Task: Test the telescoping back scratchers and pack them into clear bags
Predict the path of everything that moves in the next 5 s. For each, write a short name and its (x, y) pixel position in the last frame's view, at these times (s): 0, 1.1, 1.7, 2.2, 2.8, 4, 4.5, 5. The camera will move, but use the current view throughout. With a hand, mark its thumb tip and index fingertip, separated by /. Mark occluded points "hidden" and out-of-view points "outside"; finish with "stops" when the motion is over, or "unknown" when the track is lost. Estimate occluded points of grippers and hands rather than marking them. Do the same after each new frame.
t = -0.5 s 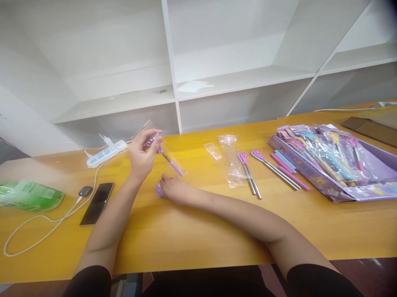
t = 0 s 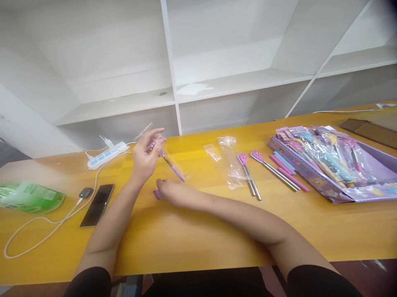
purple back scratcher in a clear bag: (166, 158) (174, 169) (180, 178) (180, 180) (180, 181) stops
small purple label card: (158, 195) (189, 189) (183, 157) (172, 154) (172, 147) (169, 160) (169, 161) (166, 165)
left hand: (163, 141)/(163, 131) (164, 161)/(187, 145) (179, 155)/(179, 151) (173, 155)/(170, 155) (168, 148)/(168, 153) (165, 148)/(164, 160) (166, 148)/(165, 160) (165, 148)/(166, 158)
right hand: (164, 194)/(162, 192) (194, 188)/(189, 197) (188, 163)/(190, 165) (186, 155)/(184, 156) (184, 147)/(182, 145) (187, 151)/(168, 153) (187, 154)/(170, 156) (182, 160)/(176, 161)

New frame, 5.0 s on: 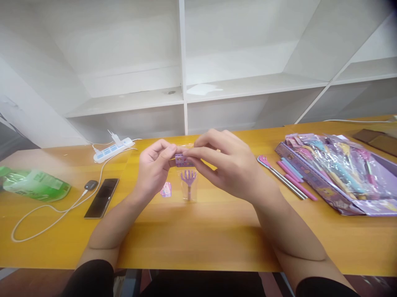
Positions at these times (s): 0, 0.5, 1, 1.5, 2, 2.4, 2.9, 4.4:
purple back scratcher in a clear bag: (189, 181) (189, 182) (189, 181) (191, 178) (188, 172) (189, 170) stops
small purple label card: (184, 160) (185, 164) (186, 165) (190, 160) (190, 155) (188, 150) stops
left hand: (177, 145)/(176, 155) (177, 145)/(176, 155) (179, 146)/(176, 156) (185, 149)/(186, 148) (189, 148)/(190, 149) (190, 149)/(191, 147) (187, 150)/(189, 148) (190, 150)/(191, 151)
right hand: (193, 158)/(186, 159) (197, 161)/(186, 164) (197, 161)/(186, 160) (194, 147)/(189, 145) (194, 147)/(187, 150) (196, 149)/(189, 155) (194, 155)/(188, 155) (188, 151)/(203, 162)

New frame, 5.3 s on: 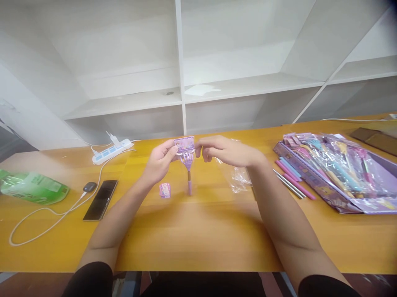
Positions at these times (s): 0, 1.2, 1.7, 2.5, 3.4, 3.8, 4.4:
purple back scratcher in a clear bag: (188, 167) (190, 170) (191, 171) (189, 167) (315, 159) hidden hidden
left hand: (182, 146)/(187, 144) (190, 152)/(184, 154) (190, 152)/(188, 154) (176, 148)/(185, 144) (178, 148)/(182, 146) (181, 152)/(184, 152) (184, 155)/(188, 155)
right hand: (199, 153)/(196, 158) (181, 152)/(194, 168) (186, 154)/(197, 169) (193, 191)/(196, 197) (312, 170)/(309, 174) (254, 176)/(260, 182) (290, 175)/(296, 178)

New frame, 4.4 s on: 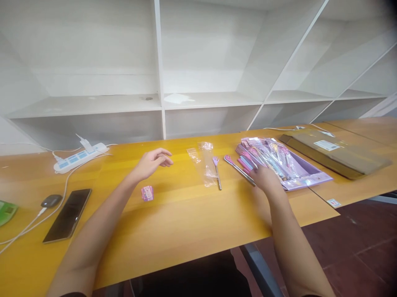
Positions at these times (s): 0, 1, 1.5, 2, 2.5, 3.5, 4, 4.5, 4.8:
pink telescoping back scratcher: hidden (185, 146) (206, 116) (237, 112) (231, 119) (211, 121) (207, 127) (205, 128) (201, 130)
pink handle grip: hidden (187, 154) (155, 144) (163, 143) (164, 145) (154, 142) stops
left hand: (167, 158)/(170, 157) (180, 162)/(180, 156) (159, 147)/(163, 148) (159, 149)/(166, 143) (159, 151)/(169, 144) (148, 147)/(159, 140) (143, 146)/(155, 141) (141, 147)/(157, 140) (144, 148)/(159, 141)
right hand: (248, 170)/(251, 173) (187, 163)/(199, 162) (196, 121)/(192, 138) (222, 111)/(206, 124) (212, 116)/(200, 129) (228, 113)/(214, 104) (226, 113)/(216, 119) (222, 112)/(212, 121) (218, 114)/(208, 123)

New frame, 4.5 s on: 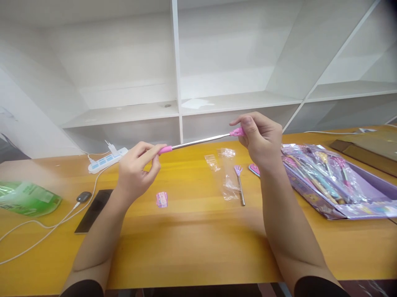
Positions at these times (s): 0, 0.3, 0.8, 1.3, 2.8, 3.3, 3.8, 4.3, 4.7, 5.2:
pink telescoping back scratcher: (220, 136) (216, 138) (208, 141) (206, 143) (199, 150) (188, 152) (183, 155) (181, 158) (180, 155) (178, 152)
pink handle grip: (163, 150) (164, 151) (167, 152) (170, 153) (175, 157) (162, 156) (165, 160) (163, 159) (163, 158) (162, 156)
left hand: (154, 154)/(169, 148) (157, 155)/(172, 149) (159, 156)/(174, 150) (163, 157)/(178, 151) (169, 161)/(183, 157) (166, 158)/(169, 152) (168, 161)/(167, 158) (170, 159)/(167, 161) (170, 157)/(167, 159) (161, 152)/(160, 155)
right hand: (243, 117)/(231, 127) (238, 119)/(227, 129) (226, 124)/(217, 133) (221, 126)/(212, 135) (210, 133)/(201, 142) (194, 154)/(194, 146) (192, 153)/(189, 154) (190, 156)/(187, 158) (192, 152)/(189, 156) (195, 147)/(191, 151)

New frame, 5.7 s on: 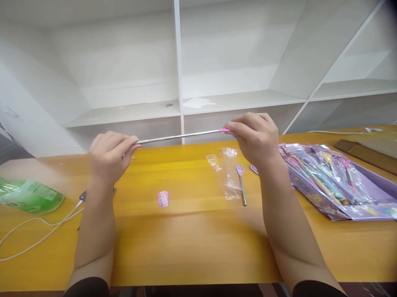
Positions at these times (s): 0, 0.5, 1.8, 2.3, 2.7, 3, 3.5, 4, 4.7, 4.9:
pink telescoping back scratcher: (189, 134) (192, 129) (214, 121) (218, 122) (218, 123) (217, 124) (201, 132) (199, 133) (192, 143) (193, 143)
left hand: (137, 144)/(137, 144) (124, 139)/(123, 140) (114, 136)/(111, 135) (114, 139)/(115, 139) (111, 140)/(113, 140) (113, 142)/(115, 143) (143, 147)/(149, 146) (141, 147)/(147, 148) (151, 151)/(156, 153) (153, 151)/(158, 154)
right hand: (228, 127)/(223, 132) (247, 120)/(243, 122) (303, 113)/(298, 107) (306, 118)/(306, 111) (305, 118)/(309, 112) (299, 118)/(303, 111) (243, 126)/(239, 125) (242, 127)/(238, 127) (216, 139)/(211, 141) (218, 139)/(211, 141)

